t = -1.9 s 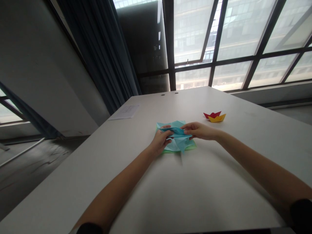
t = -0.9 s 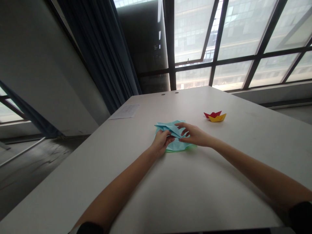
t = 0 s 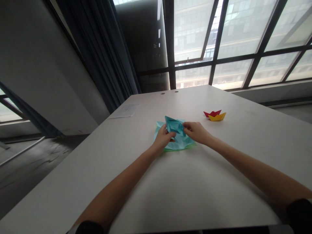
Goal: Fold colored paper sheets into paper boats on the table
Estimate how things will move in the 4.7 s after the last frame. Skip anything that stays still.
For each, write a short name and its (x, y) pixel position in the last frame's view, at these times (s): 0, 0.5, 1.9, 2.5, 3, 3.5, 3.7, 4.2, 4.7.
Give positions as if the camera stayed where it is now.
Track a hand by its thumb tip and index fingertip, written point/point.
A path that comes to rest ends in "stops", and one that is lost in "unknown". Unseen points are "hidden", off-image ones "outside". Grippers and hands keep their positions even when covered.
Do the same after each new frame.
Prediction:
light blue origami paper: (175, 127) (173, 131) (169, 140) (168, 140) (169, 138) (168, 136) (168, 136) (166, 130) (170, 138)
left hand: (177, 134)/(174, 128) (166, 130)/(164, 125) unknown
right hand: (185, 130)/(182, 132) (188, 129)/(184, 129) (183, 129)/(186, 130) (187, 122)/(188, 124) (187, 122)/(189, 121) (177, 132)/(178, 131) (180, 131)/(180, 132) (189, 128)/(190, 130) (187, 121)/(188, 121)

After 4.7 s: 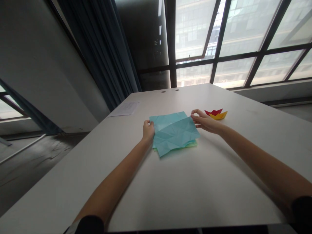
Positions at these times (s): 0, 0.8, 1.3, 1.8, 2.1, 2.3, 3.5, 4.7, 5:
light blue origami paper: (173, 132) (174, 132) (175, 130) (171, 122) stops
yellow origami paper: (218, 116) (218, 116) (218, 116) (218, 116) (218, 116) (218, 115) (180, 124) (184, 123) (185, 129)
left hand: (153, 122)/(152, 122) (164, 136)/(162, 127) (162, 133)/(166, 131) (181, 143)/(176, 131) (181, 145)/(174, 131) (180, 145)/(174, 131) (178, 127)/(175, 124) (185, 136)/(179, 121) (187, 142)/(182, 123)
right hand: (190, 117)/(190, 117) (188, 135)/(184, 127) (186, 138)/(185, 129) (190, 141)/(188, 125) (209, 119)/(212, 112) (218, 120)/(219, 115) (188, 129)/(182, 131) (187, 129)/(184, 129) (188, 130)/(186, 132)

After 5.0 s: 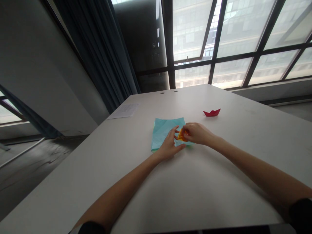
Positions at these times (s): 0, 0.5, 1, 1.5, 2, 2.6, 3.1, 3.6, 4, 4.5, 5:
yellow origami paper: (182, 135) (179, 134) (180, 137) (180, 141) (183, 142) (175, 134) (174, 135) (174, 135) (173, 135) (167, 128) (169, 128)
left hand: (185, 146)/(180, 127) (181, 138)/(177, 128) (179, 138)/(176, 127) (173, 139)/(174, 129) (178, 136)/(179, 137) (171, 128)/(173, 134) (171, 129)/(173, 134) (172, 130)/(174, 134) (170, 130)/(172, 133) (157, 127)/(161, 128) (157, 123)/(161, 126)
right hand: (186, 134)/(184, 136) (183, 139)/(179, 137) (184, 138)/(186, 140) (181, 132)/(183, 132) (181, 126)/(184, 126) (180, 140)/(179, 135) (181, 137)/(178, 136) (181, 139)/(181, 138) (180, 134)/(177, 134) (181, 133)/(176, 134) (183, 129)/(183, 128)

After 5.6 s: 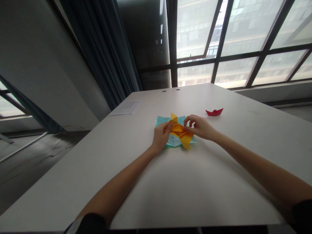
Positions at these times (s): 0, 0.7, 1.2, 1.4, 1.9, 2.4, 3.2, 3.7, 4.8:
yellow origami paper: (179, 131) (177, 127) (176, 127) (176, 127) (184, 137) (184, 137) (178, 123) (176, 124) (177, 127)
left hand: (172, 124)/(174, 128) (172, 122)/(170, 123) (171, 121)/(170, 126) (169, 123)/(171, 126) (178, 126)/(177, 130) (178, 126)/(178, 130) (166, 124)/(167, 124) (170, 126)/(167, 122) (168, 124)/(167, 123)
right hand: (186, 127)/(185, 127) (184, 130)/(179, 125) (188, 132)/(177, 129) (188, 132)/(177, 129) (183, 128)/(182, 127) (184, 128)/(184, 129) (190, 115)/(192, 118) (186, 122)/(185, 124) (187, 125)/(184, 116)

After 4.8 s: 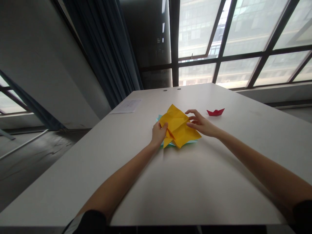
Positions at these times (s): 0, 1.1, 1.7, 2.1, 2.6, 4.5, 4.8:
yellow origami paper: (178, 127) (182, 123) (179, 119) (178, 128) (175, 125) (175, 129) (175, 129)
red origami paper: (215, 112) (215, 112) (215, 112) (215, 112) (215, 112) (219, 111) (198, 111)
left hand: (168, 123)/(167, 122) (173, 128)/(172, 128) (159, 123)/(160, 123) (154, 121)/(155, 120) (164, 122)/(162, 118) (174, 140)/(169, 128) (170, 129)/(167, 123)
right hand: (188, 124)/(185, 116) (193, 123)/(185, 115) (196, 121)/(189, 112) (199, 121)/(192, 114) (193, 124)/(187, 116) (208, 117)/(206, 117) (196, 118)/(193, 117)

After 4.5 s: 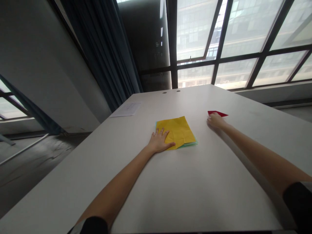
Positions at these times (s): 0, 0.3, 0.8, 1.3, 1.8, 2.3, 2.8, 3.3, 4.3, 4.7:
red origami paper: (217, 114) (197, 114) (177, 131) (180, 134) (178, 135) (182, 136) (179, 136) (177, 133) (172, 126) (174, 127)
left hand: (174, 144)/(168, 131) (170, 133)/(166, 127) (176, 129)/(175, 127) (178, 132)/(178, 131) (174, 135)/(175, 128) (175, 133)/(176, 125) (176, 130)/(177, 133) (175, 129)/(176, 135) (160, 124)/(162, 124) (162, 120)/(165, 123)
right hand: (207, 119)/(205, 119) (195, 120)/(192, 120) (184, 133)/(184, 136) (184, 132)/(182, 134) (188, 129)/(186, 131) (191, 124)/(193, 125) (187, 121)/(187, 121) (184, 139)/(185, 138) (187, 133)/(185, 134) (188, 127)/(188, 128)

